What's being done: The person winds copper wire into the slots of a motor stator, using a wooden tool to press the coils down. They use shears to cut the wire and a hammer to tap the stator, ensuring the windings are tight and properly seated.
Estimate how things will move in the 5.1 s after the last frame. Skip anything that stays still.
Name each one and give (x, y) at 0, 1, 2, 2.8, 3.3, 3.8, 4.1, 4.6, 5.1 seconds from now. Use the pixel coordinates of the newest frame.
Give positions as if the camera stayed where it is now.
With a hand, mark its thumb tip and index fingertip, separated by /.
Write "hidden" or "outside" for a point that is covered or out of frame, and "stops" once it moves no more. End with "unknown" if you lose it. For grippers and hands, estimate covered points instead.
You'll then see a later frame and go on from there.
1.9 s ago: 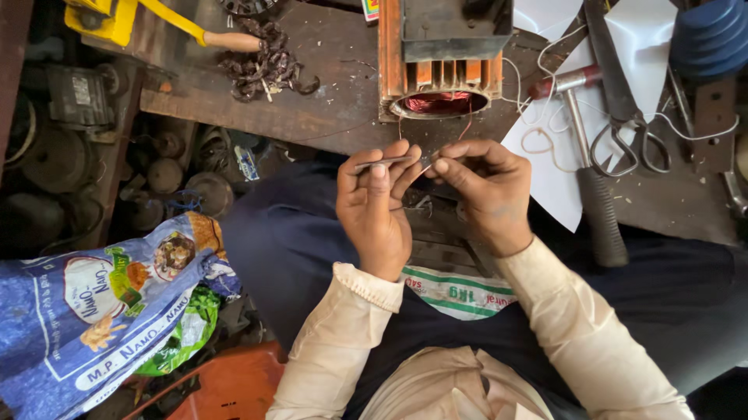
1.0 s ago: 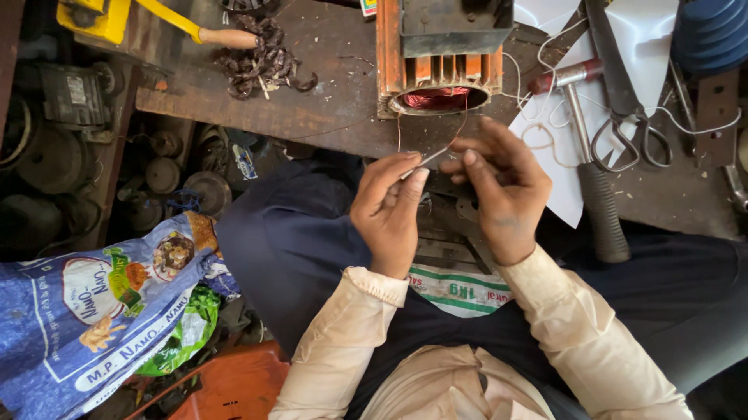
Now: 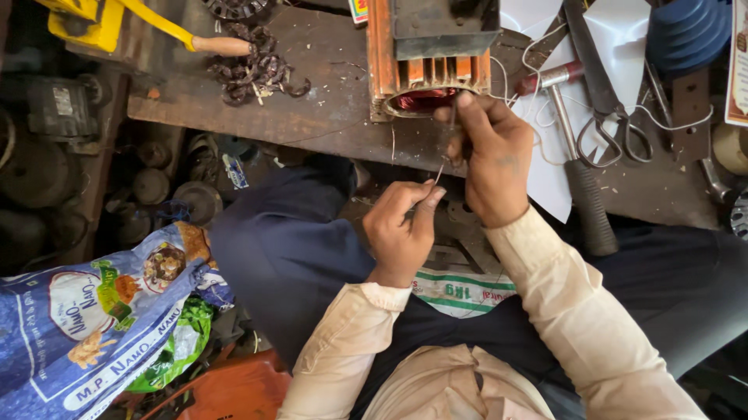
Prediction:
thin grey insulating sleeve: (452, 117) (453, 109) (480, 106) stops
copper wire leads: (439, 175) (413, 135) (451, 125) (443, 129) (442, 128) (433, 122) (434, 125) (431, 123) hidden
left hand: (439, 187)/(428, 191) (401, 130)/(408, 112) (430, 129)/(435, 111) (429, 125)/(430, 116) (427, 127)/(429, 119) (423, 132)/(425, 101) (421, 132)/(415, 101) (426, 129)/(421, 106) (414, 126)/(437, 102)
right hand: (468, 99)/(452, 108) (420, 133)/(418, 129) (469, 120)/(478, 119) (510, 191)/(512, 190) (518, 197)/(524, 185) (450, 129)/(459, 126) (448, 132)/(457, 127) (439, 132)/(447, 128) (440, 129)/(447, 125)

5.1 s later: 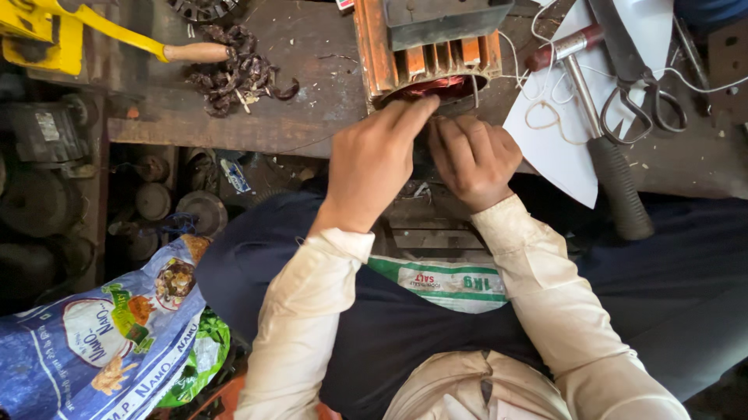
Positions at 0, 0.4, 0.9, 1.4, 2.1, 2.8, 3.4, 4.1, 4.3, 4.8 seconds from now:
copper wire leads: hidden hidden hidden hidden (437, 112) (437, 111) (442, 122) (431, 119) (433, 128) (441, 117)
left hand: (408, 124)/(430, 95) (436, 110)/(448, 89) (461, 104)/(456, 103) (466, 107)/(457, 103) (417, 111)/(448, 77) (432, 107)/(445, 80) (425, 109)/(430, 77) stops
right hand: (436, 122)/(444, 118) (439, 127)/(445, 118) (440, 133)/(455, 132) (438, 133)/(454, 131) (438, 111)/(449, 121) (438, 121)/(444, 119) (457, 140)/(468, 131) (458, 129)/(467, 121) (441, 127)/(452, 119) (455, 128)/(469, 112)

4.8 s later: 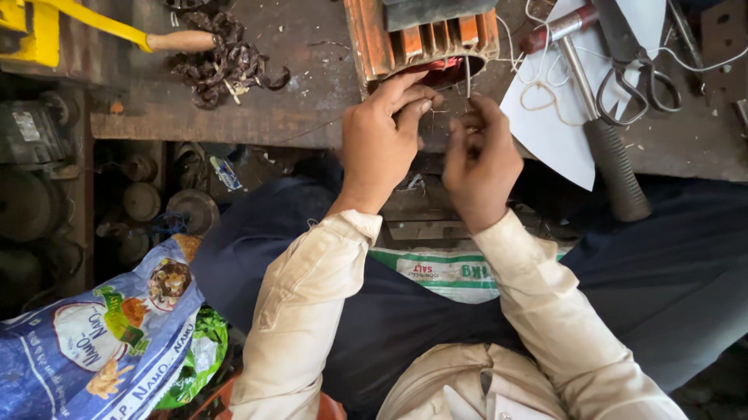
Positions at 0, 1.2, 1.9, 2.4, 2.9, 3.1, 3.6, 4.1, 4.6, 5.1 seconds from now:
right hand: (452, 122)/(466, 107) (451, 127)/(460, 111) (449, 127)/(460, 114) (449, 127)/(457, 115) (456, 123)/(460, 113) (441, 125)/(442, 122) (443, 130)/(449, 125) stops

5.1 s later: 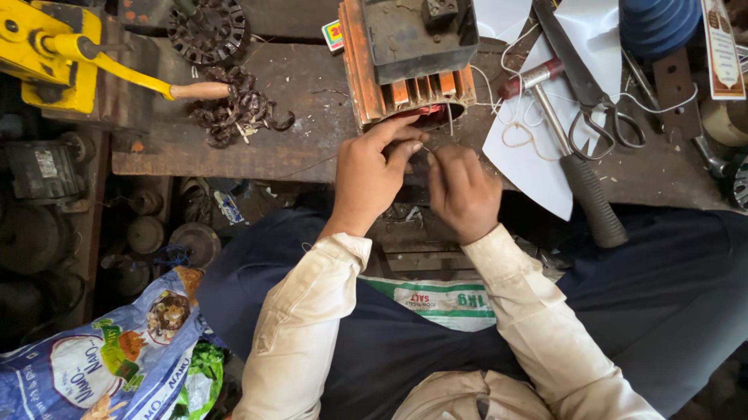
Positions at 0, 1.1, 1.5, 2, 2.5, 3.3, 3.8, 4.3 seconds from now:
copper wire leads: (427, 148) (422, 151) (421, 153) (429, 149) (427, 135) (433, 131) (437, 132) (443, 137)
left hand: (412, 142)/(416, 113) (401, 161)/(403, 141) (412, 158)/(409, 140) (415, 148)/(408, 143) (401, 153)/(407, 137) (410, 153)/(418, 128) (425, 145)/(422, 128) (430, 139)/(423, 128)
right hand: (435, 158)/(439, 152) (432, 162)/(448, 146) (461, 129)/(453, 126) (457, 125)/(454, 129) (456, 127)/(457, 125) (447, 123)/(468, 130) (453, 120)/(478, 125) (475, 145)/(488, 155)

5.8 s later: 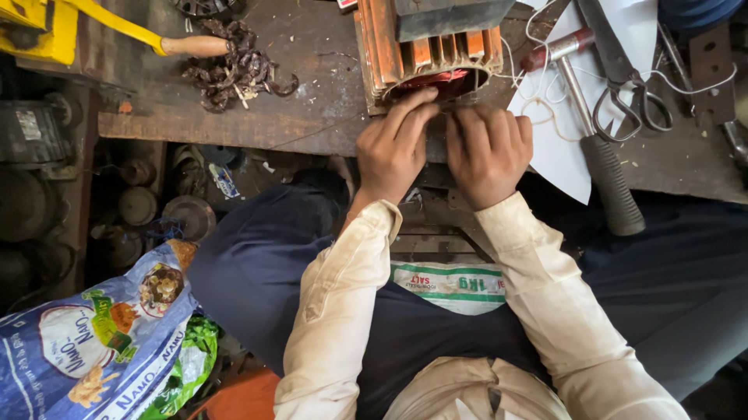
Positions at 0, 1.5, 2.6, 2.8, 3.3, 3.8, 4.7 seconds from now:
large metal shears: (621, 70) (621, 70) (621, 70) (621, 70) (621, 70) (610, 66) (648, 145)
copper wire leads: (445, 111) (439, 121) (444, 122) (443, 119) (454, 110) (452, 133) (433, 119)
left hand: (420, 117)/(433, 102) (424, 115)/(422, 98) (424, 115)/(420, 96) (421, 117)/(418, 102) (426, 133)/(437, 118) (445, 145)/(433, 141) (433, 131)/(432, 116)
right hand: (453, 115)/(463, 108) (449, 126)/(459, 127) (450, 136)/(454, 123) (444, 133)/(449, 126) (489, 143)/(492, 137) (623, 109)/(644, 79) (645, 189)/(685, 149)

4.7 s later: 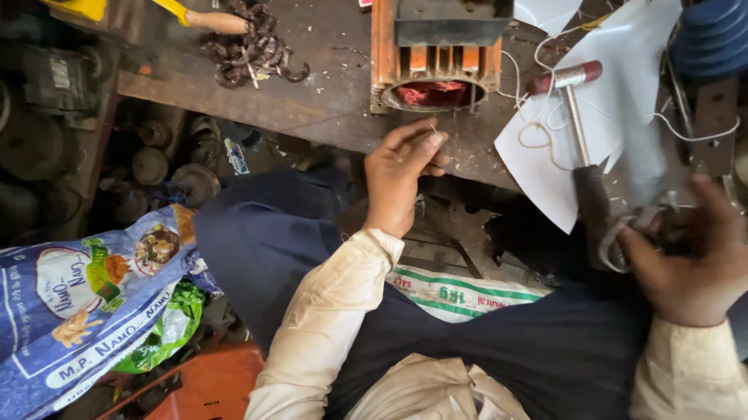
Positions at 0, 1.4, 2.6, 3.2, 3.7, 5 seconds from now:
large metal shears: (643, 187) (504, 163) (549, 154) (491, 157) (491, 162) (638, 87)
copper wire leads: (435, 128) (432, 132) (426, 130) hidden hidden (449, 123)
left hand: (432, 139)/(435, 125) (430, 148)/(432, 121) (416, 132)/(428, 129) (423, 142)/(423, 115) (421, 144)/(419, 127) (436, 127)/(440, 124)
right hand: (634, 230)/(679, 196) (533, 184)/(530, 136) (567, 171)/(575, 126) (518, 187)/(518, 132) (514, 191)/(512, 138) (625, 138)/(663, 96)

